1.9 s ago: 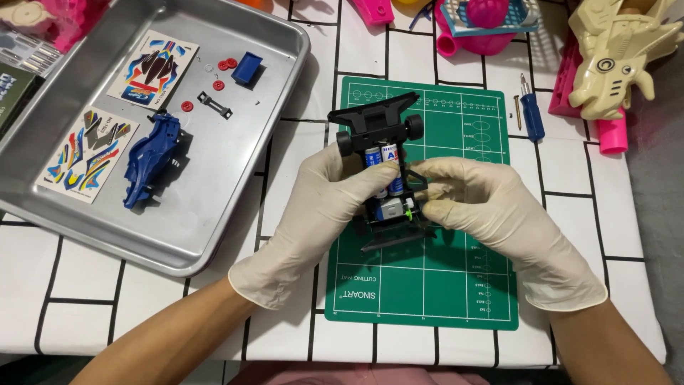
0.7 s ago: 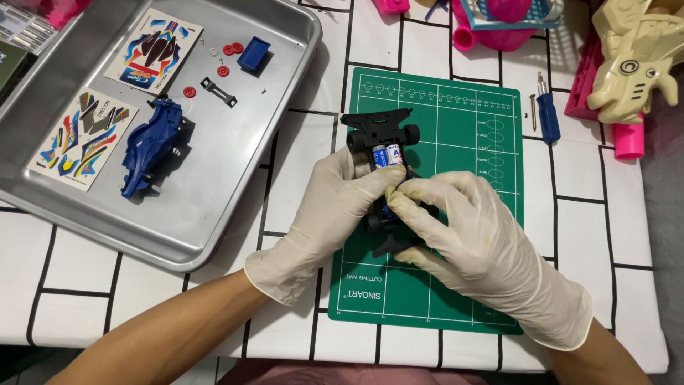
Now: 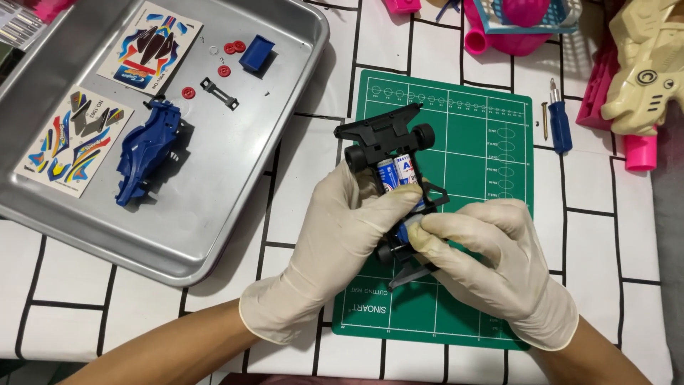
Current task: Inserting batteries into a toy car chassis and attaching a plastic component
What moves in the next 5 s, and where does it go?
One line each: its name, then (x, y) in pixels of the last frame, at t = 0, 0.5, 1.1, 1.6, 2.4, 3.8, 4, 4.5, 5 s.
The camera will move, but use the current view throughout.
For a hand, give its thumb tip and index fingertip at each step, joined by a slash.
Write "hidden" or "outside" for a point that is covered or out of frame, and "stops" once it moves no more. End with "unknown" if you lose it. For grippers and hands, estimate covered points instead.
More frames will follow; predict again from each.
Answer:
left hand: (418, 187)/(412, 165) (416, 196)/(408, 167) (407, 185)/(402, 169) stops
right hand: (419, 235)/(417, 231) (415, 244)/(416, 244) (418, 233)/(411, 224) (426, 239)/(415, 232) (428, 228)/(407, 218) (402, 219)/(405, 212) (402, 218)/(405, 213) (433, 223)/(397, 206) (399, 225)/(402, 212)

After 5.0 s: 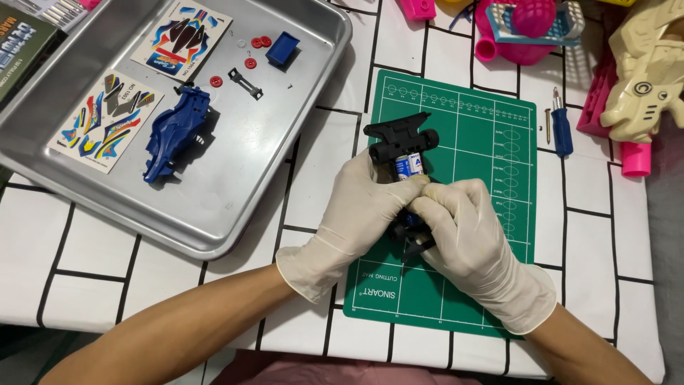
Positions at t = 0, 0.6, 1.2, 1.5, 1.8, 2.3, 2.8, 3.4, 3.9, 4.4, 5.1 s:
black toy car chassis with batteries: (409, 182) (412, 184) (408, 171) (411, 172) (414, 173) (409, 167) (419, 175) (427, 184) stops
small silver motor with blue cap: (414, 219) (416, 223) (425, 212) (430, 216) (429, 217) (460, 210) (481, 212) (481, 216) (471, 220) (494, 214) (490, 221)
left hand: (427, 177)/(416, 163) (423, 178)/(410, 164) (426, 165)/(417, 156) (430, 167)/(421, 153) (432, 171)/(424, 154) (428, 163)/(417, 146) (438, 173)/(425, 159) (446, 183)/(431, 161) (445, 181)/(434, 163) (447, 182)/(433, 161) (450, 184)/(435, 163)
right hand: (412, 210)/(416, 198) (408, 205)/(417, 209) (418, 277)/(442, 209) (432, 232)/(448, 183) (427, 221)/(435, 199) (456, 223)/(473, 184) (474, 228)/(484, 195) (479, 228)/(495, 204) (493, 212)/(478, 208) (480, 220)/(504, 196) (477, 223)/(485, 201)

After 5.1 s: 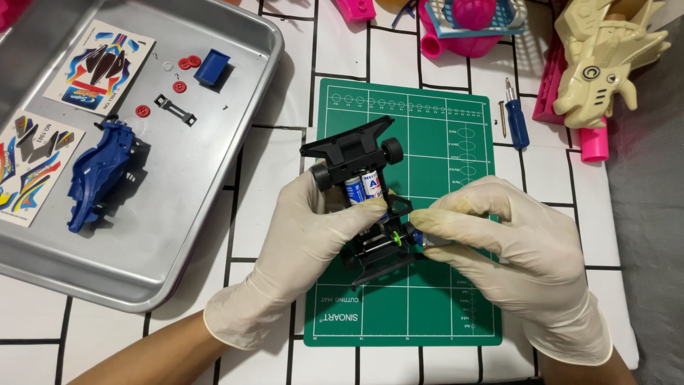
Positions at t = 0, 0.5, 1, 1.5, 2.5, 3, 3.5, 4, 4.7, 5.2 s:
small silver motor with blue cap: (430, 238) (429, 241) (429, 243) (428, 246) (423, 255) (411, 249) (436, 263) (442, 278) (425, 254) (398, 243)
right hand: (419, 240)/(420, 219) (421, 241)/(418, 236) (417, 241)/(416, 239) (418, 260)/(433, 219) (415, 269)/(434, 244) (417, 274)/(421, 244) (432, 274)/(433, 244) (429, 287)/(425, 254) (419, 264)/(416, 232) (394, 242)/(396, 227)

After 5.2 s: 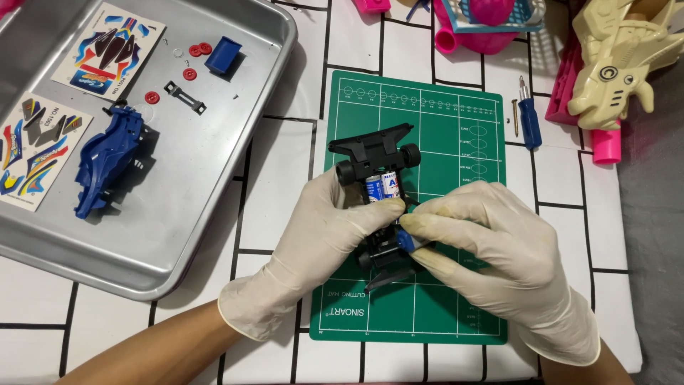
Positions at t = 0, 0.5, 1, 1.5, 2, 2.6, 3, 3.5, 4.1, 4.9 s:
small silver motor with blue cap: (413, 241) (437, 288) (432, 297) (442, 298) (452, 300) (437, 304) (437, 302) (445, 307) (458, 314) (436, 306)
left hand: (401, 203)/(391, 181) (401, 205)/(392, 182) (405, 210)/(396, 186) (401, 215)/(392, 193) (404, 207)/(393, 188) (403, 212)/(398, 194) (405, 211)/(398, 192) (401, 206)/(393, 186) (405, 208)/(397, 191) (407, 213)/(401, 194)
right hand: (408, 239)/(411, 224) (430, 289)/(399, 242) (430, 300)/(394, 245) (414, 292)/(386, 230) (451, 302)/(400, 237) (434, 309)/(387, 242) (433, 306)/(386, 242) (429, 296)/(383, 236) (459, 314)/(401, 248) (437, 308)/(384, 246)

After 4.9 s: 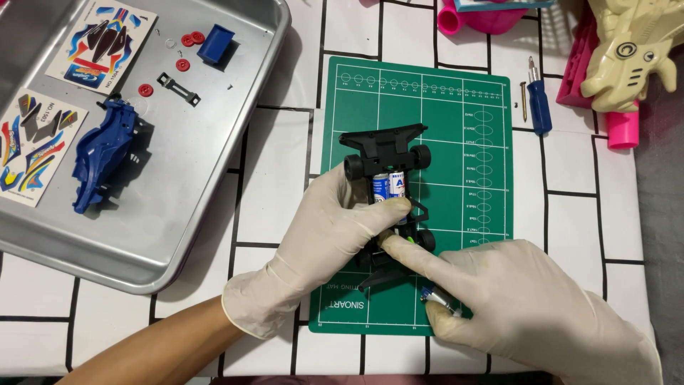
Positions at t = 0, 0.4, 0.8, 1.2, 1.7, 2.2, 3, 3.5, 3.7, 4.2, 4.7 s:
small silver motor with blue cap: (438, 297) (438, 296) (433, 289) (473, 298) (457, 237) (417, 238) (379, 240) hidden hidden hidden hidden
left hand: (406, 203)/(401, 183) (405, 204)/(401, 182) (400, 199)/(394, 185) (403, 203)/(397, 184) (405, 210)/(370, 138) (408, 217)/(352, 135) (371, 228)/(366, 225) (380, 242)/(371, 233) (380, 244)/(366, 235) (380, 241)/(360, 240) (377, 240)/(355, 235)
right hand: (440, 299)/(385, 237) (437, 299)/(384, 236) (431, 291)/(384, 231) (481, 312)/(438, 235) (457, 256)/(443, 224) (415, 258)/(420, 236) (381, 248)/(382, 232) (382, 245)/(382, 238) (383, 245)/(382, 236) (389, 240)/(388, 244) (390, 228)/(388, 246)

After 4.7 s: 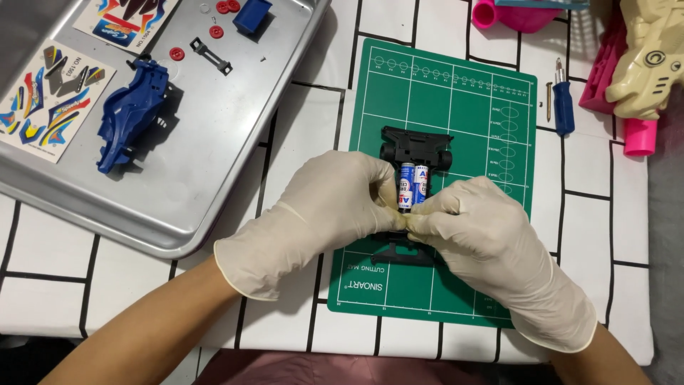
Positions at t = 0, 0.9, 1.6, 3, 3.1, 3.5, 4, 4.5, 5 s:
black toy car chassis with batteries: (410, 194) (414, 198) (432, 203) (474, 158) (480, 156) (497, 172) (513, 173) (520, 173) (495, 179)
small silver motor with blue cap: hidden (407, 226) (427, 232) (460, 202) (465, 200) (479, 217) (489, 215) (493, 217) (478, 222)
left hand: (402, 225)/(382, 218) (424, 194)/(391, 119) (419, 240)/(435, 130) (449, 224)/(438, 72) (452, 222)/(442, 71) (454, 235)/(463, 105) (453, 239)/(479, 135) (462, 258)/(494, 159) (476, 250)/(474, 181)
right hand: (417, 214)/(414, 232) (424, 255)/(411, 235) (438, 264)/(421, 232) (460, 201)/(465, 161) (457, 214)/(464, 163) (458, 225)/(471, 187) (469, 224)/(489, 175) (469, 228)/(490, 181) (452, 229)/(470, 167)

